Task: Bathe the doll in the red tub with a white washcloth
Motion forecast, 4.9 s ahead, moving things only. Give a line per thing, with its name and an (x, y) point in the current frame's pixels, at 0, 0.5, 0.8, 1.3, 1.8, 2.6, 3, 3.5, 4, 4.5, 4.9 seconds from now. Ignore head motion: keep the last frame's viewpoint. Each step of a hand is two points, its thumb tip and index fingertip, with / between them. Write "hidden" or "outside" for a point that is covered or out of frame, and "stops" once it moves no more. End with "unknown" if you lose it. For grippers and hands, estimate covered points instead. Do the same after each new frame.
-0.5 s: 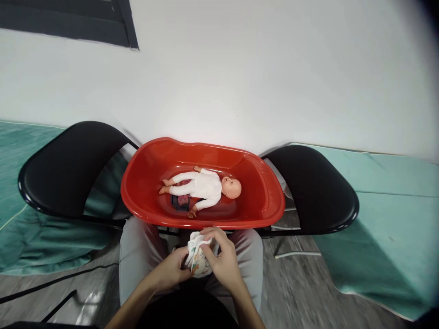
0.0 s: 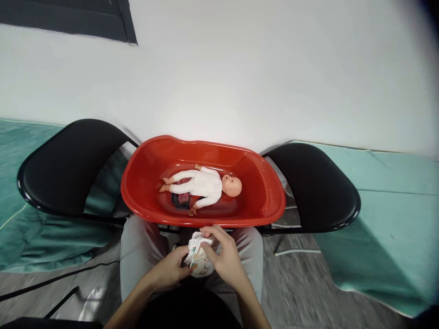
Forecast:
white printed washcloth: (200, 254) (200, 257) (201, 257) (200, 258) (201, 252) (195, 255) (197, 256) (199, 256) (194, 261) (198, 258) (202, 257)
left hand: (192, 272)/(207, 260) (192, 273)/(207, 259) (191, 275)/(207, 256) (191, 273)/(209, 249) (197, 261)/(208, 246) (198, 249)/(205, 240) (195, 245)/(203, 237) (194, 248)/(202, 252) (186, 257)/(194, 231) (191, 262)/(202, 239) (194, 267)/(205, 254)
right hand: (205, 241)/(201, 235) (205, 243)/(199, 241) (207, 243)/(196, 238) (204, 248)/(202, 245) (210, 248)/(205, 246) (202, 248)/(200, 245) (205, 248)/(205, 243) (213, 251)/(211, 249) (203, 265)/(199, 252) (206, 254)/(206, 251) (213, 250)/(209, 244)

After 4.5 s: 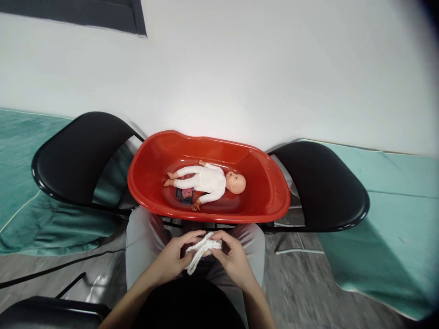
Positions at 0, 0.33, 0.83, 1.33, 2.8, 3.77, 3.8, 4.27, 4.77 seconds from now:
white printed washcloth: (202, 250) (206, 249) (209, 239) (203, 243) (204, 241) (201, 240) (201, 240) (208, 254) (232, 244)
left hand: (196, 254)/(207, 233) (199, 258)/(209, 247) (201, 247)/(203, 229) (194, 232)/(197, 233) (194, 236)/(196, 234) (187, 233)/(188, 230) (186, 233)/(188, 229) (201, 239)/(200, 229) (231, 223)/(232, 221)
right hand: (210, 246)/(210, 244) (217, 243)/(213, 237) (222, 228)/(222, 224) (216, 233)/(217, 230) (215, 248)/(212, 235) (212, 248)/(211, 244) (213, 248)/(212, 244) (222, 247)/(222, 239) (236, 236)/(227, 236)

